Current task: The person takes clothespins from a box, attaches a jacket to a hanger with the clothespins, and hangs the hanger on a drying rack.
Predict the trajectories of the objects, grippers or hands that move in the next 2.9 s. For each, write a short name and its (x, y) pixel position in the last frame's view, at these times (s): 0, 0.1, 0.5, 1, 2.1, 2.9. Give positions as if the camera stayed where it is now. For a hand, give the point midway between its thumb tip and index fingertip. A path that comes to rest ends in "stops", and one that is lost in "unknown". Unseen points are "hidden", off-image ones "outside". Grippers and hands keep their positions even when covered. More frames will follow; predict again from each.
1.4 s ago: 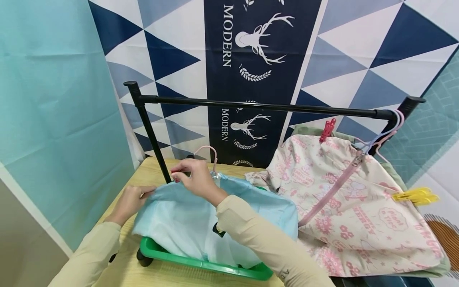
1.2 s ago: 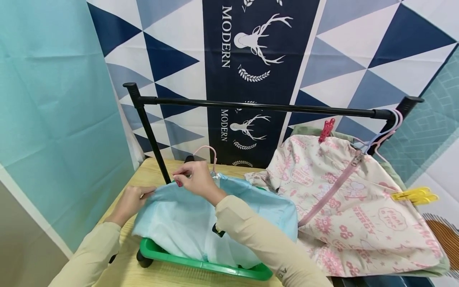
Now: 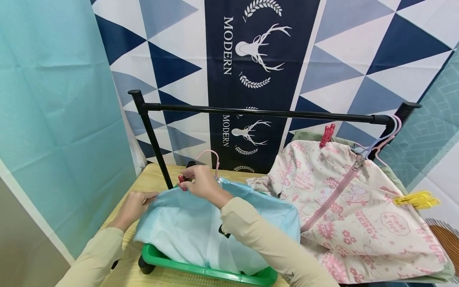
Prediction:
right hand: (187, 179) (189, 179) (196, 186) (222, 189) (292, 187) (329, 192)

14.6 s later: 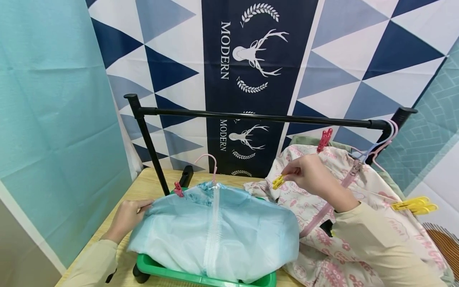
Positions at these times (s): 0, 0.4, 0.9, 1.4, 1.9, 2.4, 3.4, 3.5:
red clothespin: (179, 190) (179, 190) (179, 190) (179, 190) (179, 190) (181, 181) (172, 127) (174, 119)
yellow clothespin: (280, 181) (269, 194) (261, 201) (261, 197) (260, 197) (264, 191) (288, 134) (293, 128)
light blue jacket: (214, 232) (214, 232) (214, 233) (213, 232) (213, 232) (215, 227) (222, 190) (224, 185)
pink hanger: (214, 179) (214, 179) (214, 180) (214, 179) (213, 178) (218, 172) (223, 116) (226, 107)
left hand: (159, 204) (159, 204) (159, 205) (158, 204) (157, 204) (158, 195) (148, 146) (151, 141)
right hand: (292, 178) (280, 188) (270, 195) (271, 198) (273, 205) (277, 198) (303, 144) (308, 137)

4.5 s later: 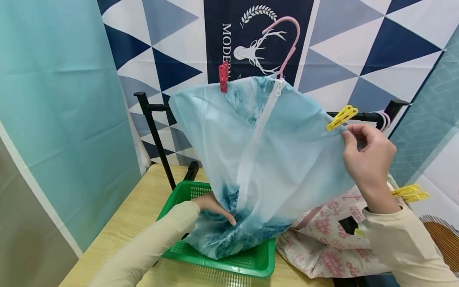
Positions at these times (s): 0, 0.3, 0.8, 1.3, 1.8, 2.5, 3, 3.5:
red clothespin: (224, 77) (230, 93) (233, 115) (245, 123) (257, 122) (326, 114) (312, 134) (313, 141)
yellow clothespin: (342, 118) (344, 133) (342, 156) (355, 170) (359, 179) (412, 196) (398, 209) (392, 214)
light blue jacket: (258, 163) (261, 176) (264, 189) (274, 191) (275, 166) (324, 170) (316, 183) (313, 185)
pink hanger: (280, 76) (282, 92) (281, 115) (293, 125) (298, 132) (367, 131) (359, 139) (354, 143)
left hand: (242, 203) (245, 226) (237, 234) (232, 222) (230, 142) unknown
right hand: (354, 129) (358, 144) (356, 165) (369, 178) (376, 187) (426, 211) (411, 216) (402, 221)

